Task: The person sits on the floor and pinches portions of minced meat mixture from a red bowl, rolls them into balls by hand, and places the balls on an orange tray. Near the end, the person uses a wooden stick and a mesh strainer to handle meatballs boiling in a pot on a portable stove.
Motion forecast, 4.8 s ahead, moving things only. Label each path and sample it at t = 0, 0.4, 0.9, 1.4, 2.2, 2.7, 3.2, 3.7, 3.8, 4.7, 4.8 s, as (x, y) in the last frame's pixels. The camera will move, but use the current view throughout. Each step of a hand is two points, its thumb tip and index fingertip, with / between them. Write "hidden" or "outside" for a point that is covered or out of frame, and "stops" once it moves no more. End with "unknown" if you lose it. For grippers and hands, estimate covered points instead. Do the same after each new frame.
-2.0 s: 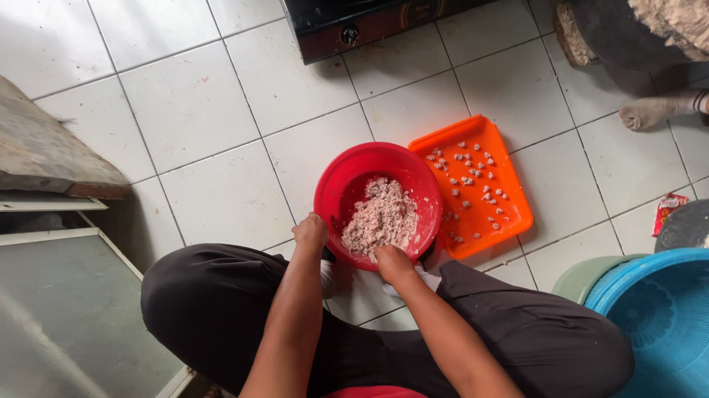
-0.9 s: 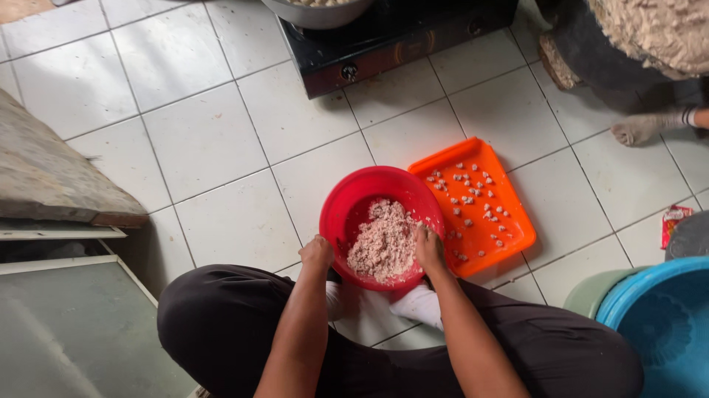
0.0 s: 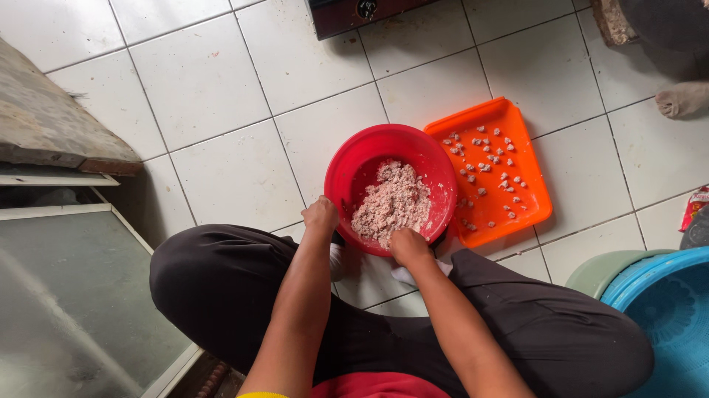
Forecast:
left hand: (331, 206)/(325, 199) (342, 207)/(335, 203) (345, 213)/(335, 207) (344, 215)/(335, 209) (340, 213)/(331, 207) (342, 214)/(333, 209) (343, 216)/(333, 211) (348, 222)/(339, 216) (348, 222)/(339, 216) (339, 221)/(330, 213) (339, 220)/(330, 213)
right hand: (386, 238)/(392, 238) (380, 230)/(385, 232) (396, 244)/(392, 240) (399, 245)/(398, 250) (407, 227)/(410, 235) (461, 190)/(454, 201) (497, 198)/(501, 197) (401, 254)/(401, 255) (406, 258)/(404, 257) (408, 226)/(412, 231) (413, 223)/(415, 231)

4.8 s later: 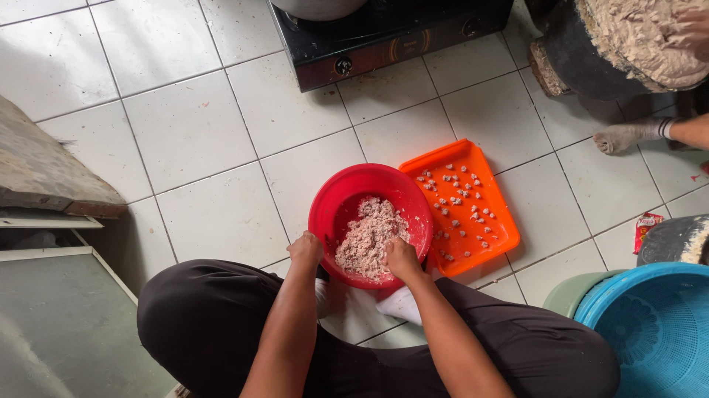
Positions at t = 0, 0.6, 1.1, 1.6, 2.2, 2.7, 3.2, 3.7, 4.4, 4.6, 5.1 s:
orange plastic tray: (460, 207) (460, 207) (460, 207) (460, 207) (460, 207) (460, 207) (462, 205) (468, 185) (496, 154) stops
left hand: (317, 241)/(308, 235) (318, 240)/(309, 236) (318, 240)/(309, 235) (320, 240)/(312, 235) (323, 239)/(315, 234) (329, 239)/(312, 231) (330, 236)/(306, 221) (372, 196)/(359, 168) (364, 292)/(365, 252) (349, 298)/(351, 275) (367, 313)/(370, 297)
right hand: (385, 240)/(388, 249) (384, 240)/(382, 235) (482, 218)/(483, 212) (379, 270)/(380, 273) (377, 274)/(372, 270) (424, 230)/(426, 223) (460, 245)/(462, 246) (472, 230)/(465, 235) (385, 242)/(388, 230) (370, 271)/(376, 246) (378, 269)/(381, 268)

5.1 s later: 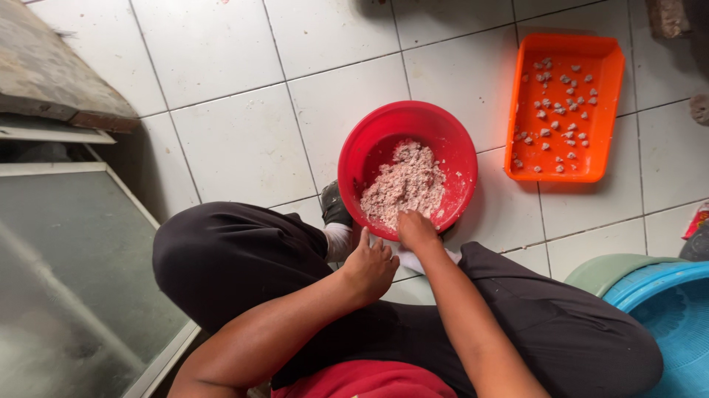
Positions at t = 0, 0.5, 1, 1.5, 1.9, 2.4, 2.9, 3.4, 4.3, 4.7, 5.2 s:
left hand: (389, 273)/(393, 256) (394, 267)/(401, 246) (394, 262)/(401, 241) (394, 264)/(402, 244) (386, 260)/(394, 242) (381, 260)/(389, 244) stops
right hand: (401, 222)/(403, 221) (407, 209)/(407, 202) (402, 196)/(425, 175) (396, 201)/(411, 182) (401, 212)/(401, 189) (411, 210)/(410, 208) (406, 222)/(406, 224) (404, 226)/(401, 225) (411, 198)/(407, 208) (420, 182)/(419, 204) (403, 199)/(403, 210)

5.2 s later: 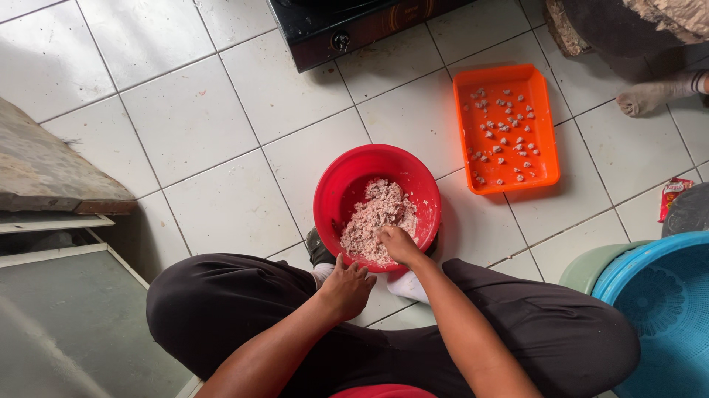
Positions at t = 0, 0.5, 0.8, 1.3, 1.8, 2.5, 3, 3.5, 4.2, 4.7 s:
right hand: (375, 231)/(378, 241) (376, 229)/(374, 236) (377, 226)/(378, 233) (373, 239)/(369, 243) (382, 220)/(381, 233) (381, 233)/(379, 236) (387, 218)/(386, 232) (384, 220)/(378, 227) (404, 211)/(399, 209) (403, 213)/(396, 214)

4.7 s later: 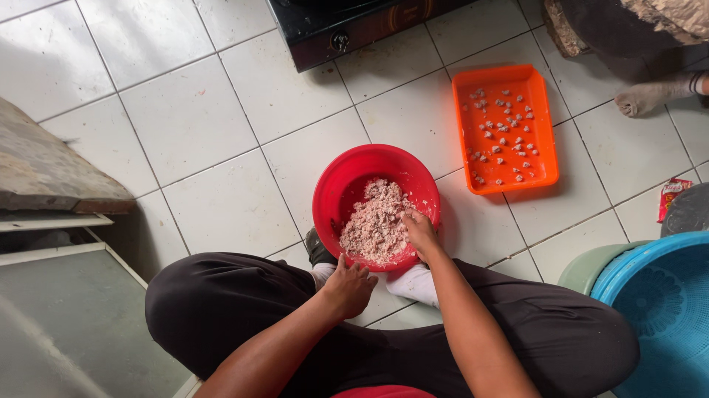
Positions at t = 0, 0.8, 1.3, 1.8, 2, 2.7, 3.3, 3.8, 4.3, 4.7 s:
left hand: (364, 292)/(370, 279) (372, 303)/(377, 279) (369, 302)/(371, 272) (365, 316)/(370, 288) (366, 316)/(371, 290) (370, 314)/(376, 288) (364, 312)/(373, 290) (352, 301)/(361, 286) stops
right hand: (401, 212)/(394, 213) (378, 185)/(387, 183) (350, 203)/(358, 181) (386, 192)/(384, 194) (396, 183)/(391, 171) (376, 245)/(362, 226) (378, 255)/(376, 238) (379, 222)/(375, 224) (379, 220)/(376, 217) (379, 211)/(378, 218)

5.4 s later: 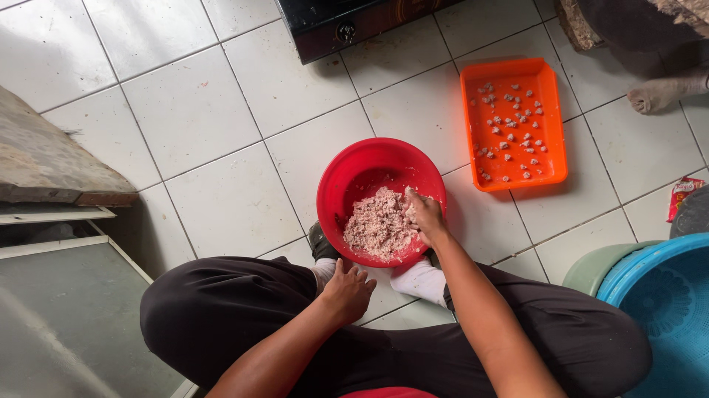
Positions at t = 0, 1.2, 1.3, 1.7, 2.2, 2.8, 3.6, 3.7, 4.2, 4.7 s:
right hand: (409, 189)/(406, 202) (394, 253)/(386, 240) (401, 247)/(394, 233) (405, 241)/(403, 236) (408, 234)/(407, 230) (404, 232)/(404, 230) (397, 234)/(398, 237) (396, 230)/(398, 236) (400, 226)/(399, 224) (395, 232)/(397, 234)

